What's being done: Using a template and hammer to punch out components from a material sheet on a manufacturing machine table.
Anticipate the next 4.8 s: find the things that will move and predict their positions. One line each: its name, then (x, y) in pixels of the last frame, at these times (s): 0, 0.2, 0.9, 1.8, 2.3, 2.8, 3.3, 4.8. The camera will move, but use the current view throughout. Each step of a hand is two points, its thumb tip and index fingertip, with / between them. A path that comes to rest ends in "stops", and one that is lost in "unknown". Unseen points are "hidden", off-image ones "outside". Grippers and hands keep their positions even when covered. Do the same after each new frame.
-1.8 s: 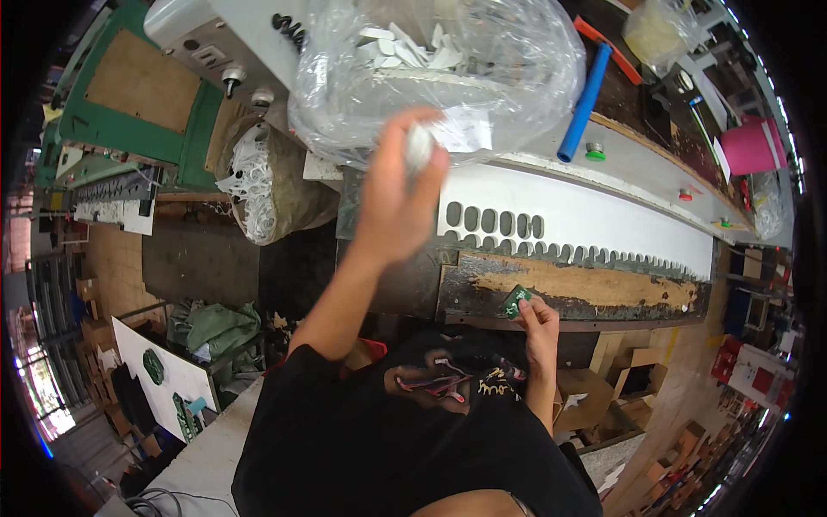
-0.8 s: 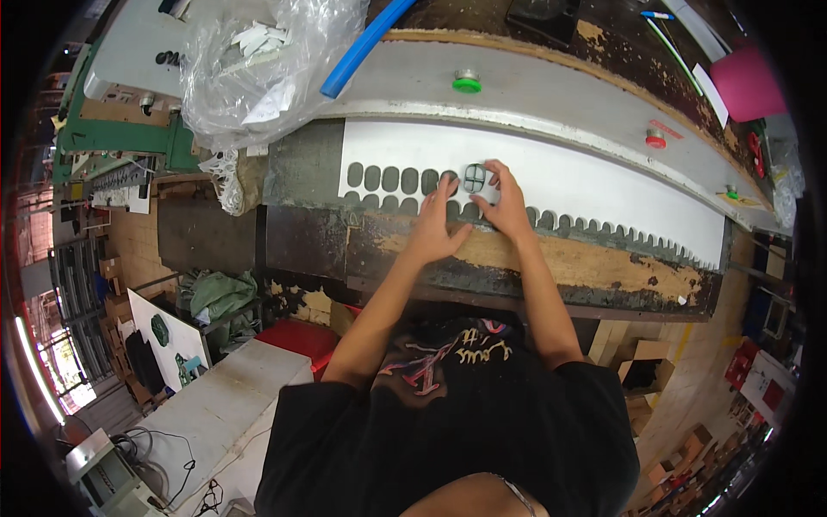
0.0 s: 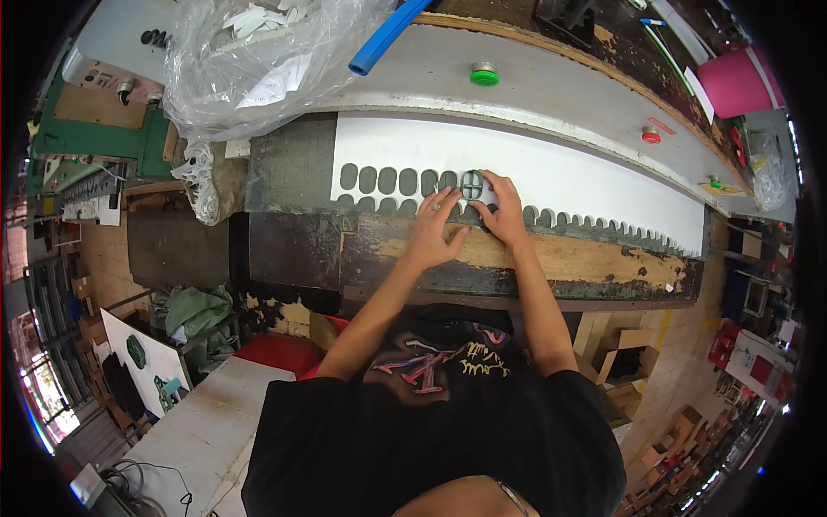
green oval cutting die: (473, 185) (473, 186) (475, 173) (475, 173) (475, 173) (506, 219) (514, 244) (515, 232)
stack of white cut pieces: hidden hidden hidden hidden hidden (505, 223) (501, 245) (487, 228)
worn sliding press table with handle: (481, 256) (481, 256) (484, 228) (473, 239) (480, 259) stops
right hand: (472, 202)/(482, 170) (472, 203)/(482, 171) (462, 283)/(469, 262) (469, 280)/(478, 267) (473, 212)/(488, 197) (518, 220)/(511, 206) (518, 239)/(511, 234) (503, 238)/(502, 230)

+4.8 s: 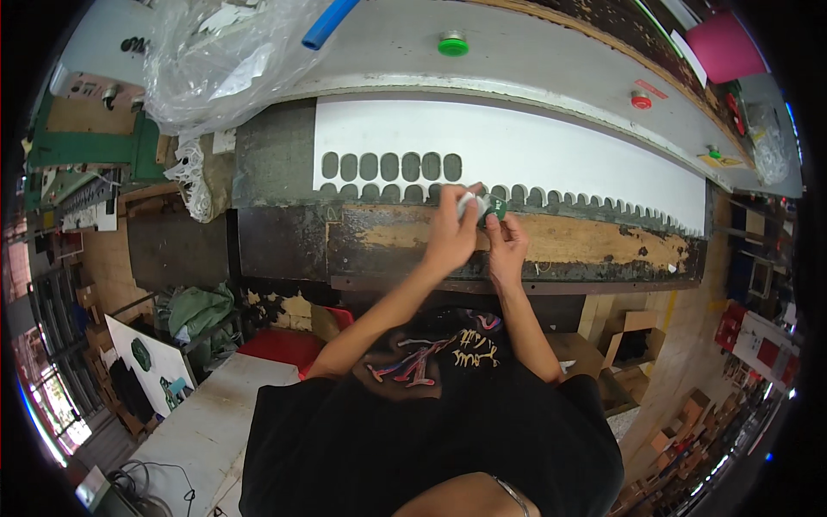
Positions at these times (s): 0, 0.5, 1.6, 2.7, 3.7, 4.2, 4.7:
green oval cutting die: (495, 207) (464, 209) (455, 208) (474, 175) (473, 165) (473, 163) (472, 153)
stack of white cut pieces: (470, 206) (440, 193) (430, 206) (290, 128) hidden hidden hidden
left hand: (471, 195)/(467, 191) (445, 186)/(466, 185) (443, 198)/(448, 188) (293, 105)/(283, 100) (466, 206)/(456, 169) (457, 204)/(458, 171) (456, 180)/(455, 152)
right hand: (490, 216)/(489, 208) (458, 219)/(485, 204) (446, 217)/(443, 197) (469, 173)/(464, 167) (473, 187)/(478, 150) (474, 187)/(480, 150) (474, 196)/(489, 163)

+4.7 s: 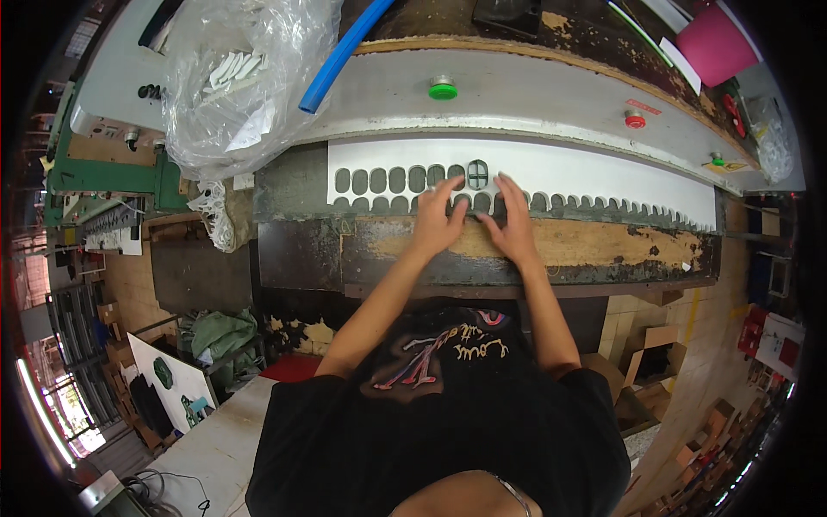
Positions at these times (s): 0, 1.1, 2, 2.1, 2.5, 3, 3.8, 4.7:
green oval cutting die: (477, 174) (477, 174) (486, 185) (501, 191) (514, 217) (506, 221) (514, 218) (486, 211)
stack of white cut pieces: hidden hidden hidden (496, 192) (515, 216) (500, 219) (509, 217) (465, 204)
left hand: (464, 201)/(461, 175) (431, 281)/(425, 260) (476, 222)/(464, 189) (474, 209)/(466, 190) (483, 198)/(478, 185) (482, 198)/(475, 174) (478, 198)/(477, 197) (472, 205)/(469, 200)
right hand: (482, 215)/(494, 182) (472, 281)/(475, 261) (485, 192)/(494, 176) (508, 199)/(512, 184) (533, 216)/(526, 214) (519, 219)/(510, 222) (527, 216)/(517, 217) (477, 225)/(479, 213)

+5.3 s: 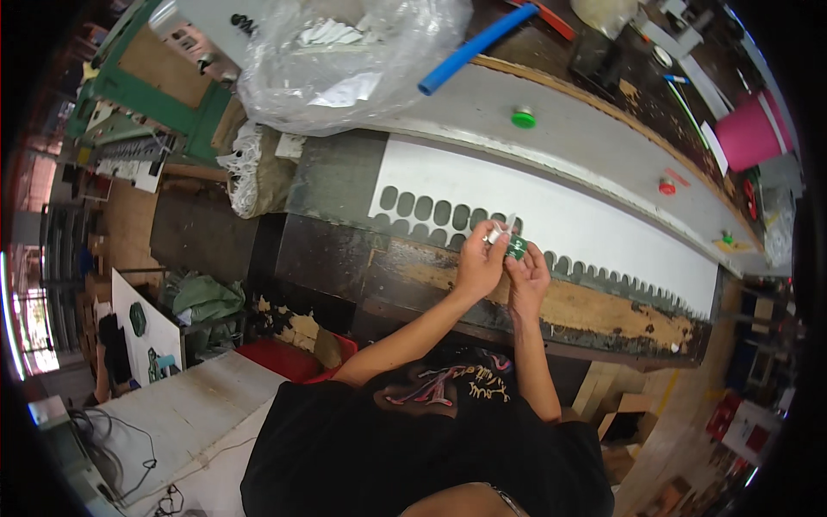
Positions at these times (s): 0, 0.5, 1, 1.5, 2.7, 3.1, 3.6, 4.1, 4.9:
green oval cutting die: (516, 247) (504, 252) (515, 267) (560, 250) (533, 230) (533, 229) (540, 218) hidden hidden
stack of white cut pieces: (495, 235) (494, 231) (380, 106) hidden hidden hidden hidden hidden hidden
white perforated material sheet: (540, 220) (540, 220) (540, 220) (540, 220) (540, 220) (540, 220) (540, 220) (556, 236) (563, 238)
worn sliding press table with handle: (494, 291) (494, 291) (494, 291) (494, 291) (494, 291) (494, 291) (494, 291) (517, 272) (520, 271)
left hand: (503, 235)/(503, 222) (497, 233)/(502, 226) (394, 99)/(395, 93) (371, 82)/(368, 69) (517, 275)/(515, 237) (517, 274)/(517, 236) (503, 218)/(493, 192) (499, 231)/(470, 243) (475, 310)/(473, 292)
right hand: (507, 258)/(522, 244) (495, 260)/(497, 243) (527, 267)/(514, 254) (550, 239)/(566, 235) (525, 252)/(534, 220) (527, 251)/(535, 219) (527, 280)/(543, 254) (506, 324)/(519, 309) (520, 323)/(525, 307)

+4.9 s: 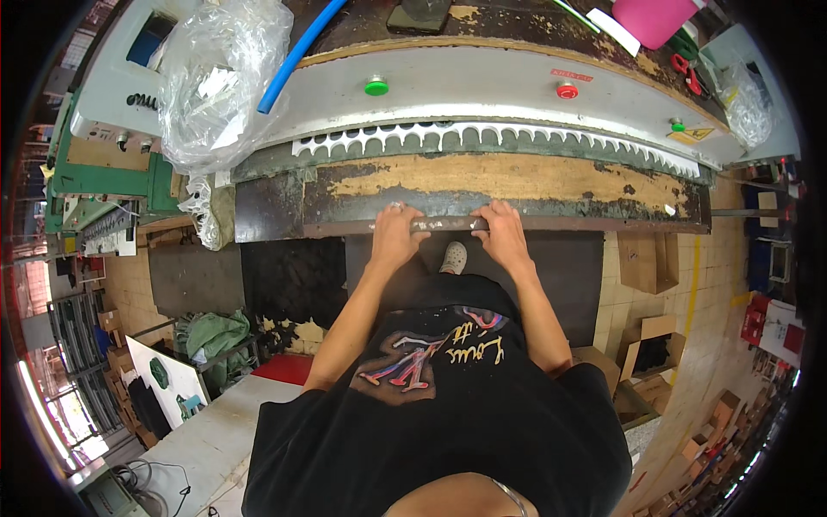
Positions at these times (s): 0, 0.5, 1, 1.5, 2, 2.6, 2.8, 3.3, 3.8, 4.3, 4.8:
green oval cutting die: hidden (443, 122) (488, 140) (492, 153) (506, 149) (464, 135) (464, 142) (463, 145) (484, 120) (465, 120) (459, 112)
stack of white cut pieces: hidden hidden (488, 153) (478, 171) (485, 168) (443, 155) (441, 150) (325, 113) hidden hidden hidden
worn sliding press table with handle: (459, 184) (466, 203) stops
left hand: (426, 236)/(418, 218) (438, 163)/(420, 135) (443, 158)/(435, 143) (445, 162)/(435, 154) (442, 158)/(436, 147) (443, 143)/(456, 146) (440, 142)/(457, 148) (318, 91)/(325, 95) (323, 64)/(312, 43) (466, 173)/(443, 141) (469, 176)/(459, 149)
right hand: (479, 235)/(477, 216) (439, 145)/(455, 130) (501, 154)/(499, 147) (495, 168)/(497, 168) (498, 168)/(495, 166) (460, 174)/(466, 164) (460, 182)/(462, 163) (460, 182)/(454, 169) (462, 138)/(478, 122) (472, 158)/(469, 125) (476, 161)/(469, 128)

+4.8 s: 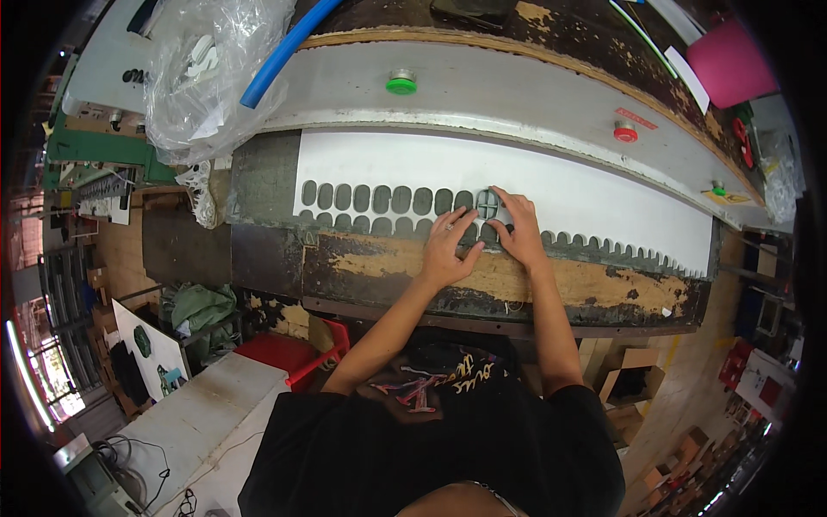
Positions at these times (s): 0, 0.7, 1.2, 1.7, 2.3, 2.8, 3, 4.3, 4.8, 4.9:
green oval cutting die: (487, 203) (498, 192) (498, 192) (498, 192) (498, 192) (504, 204) (531, 218) (497, 225) (441, 225) (424, 231)
stack of white cut pieces: hidden hidden hidden hidden hidden hidden (504, 212) (462, 211) (434, 202) (435, 198)
white perforated material sheet: (498, 187) (498, 187) (518, 175) (522, 178) (523, 187) (514, 192) stops
worn sliding press table with handle: (472, 278) (472, 278) (484, 228) (478, 232) (475, 242) (473, 275) stops
left hand: (480, 242)/(475, 212) (440, 195)/(433, 171) (376, 109)/(351, 137) (425, 275)/(413, 262) (419, 290)/(412, 271) (472, 239)/(467, 234) (479, 229)/(475, 226) (463, 217)/(458, 210) (430, 192)/(448, 190) (427, 192)/(445, 194)
right hand: (491, 223)/(493, 187) (487, 252)/(503, 221) (459, 282)/(470, 266) (468, 291)/(482, 273) (475, 300)/(480, 282) (481, 207)/(497, 191) (516, 221)/(518, 204) (466, 232)/(464, 220) (447, 231)/(457, 207) (442, 233)/(451, 209)

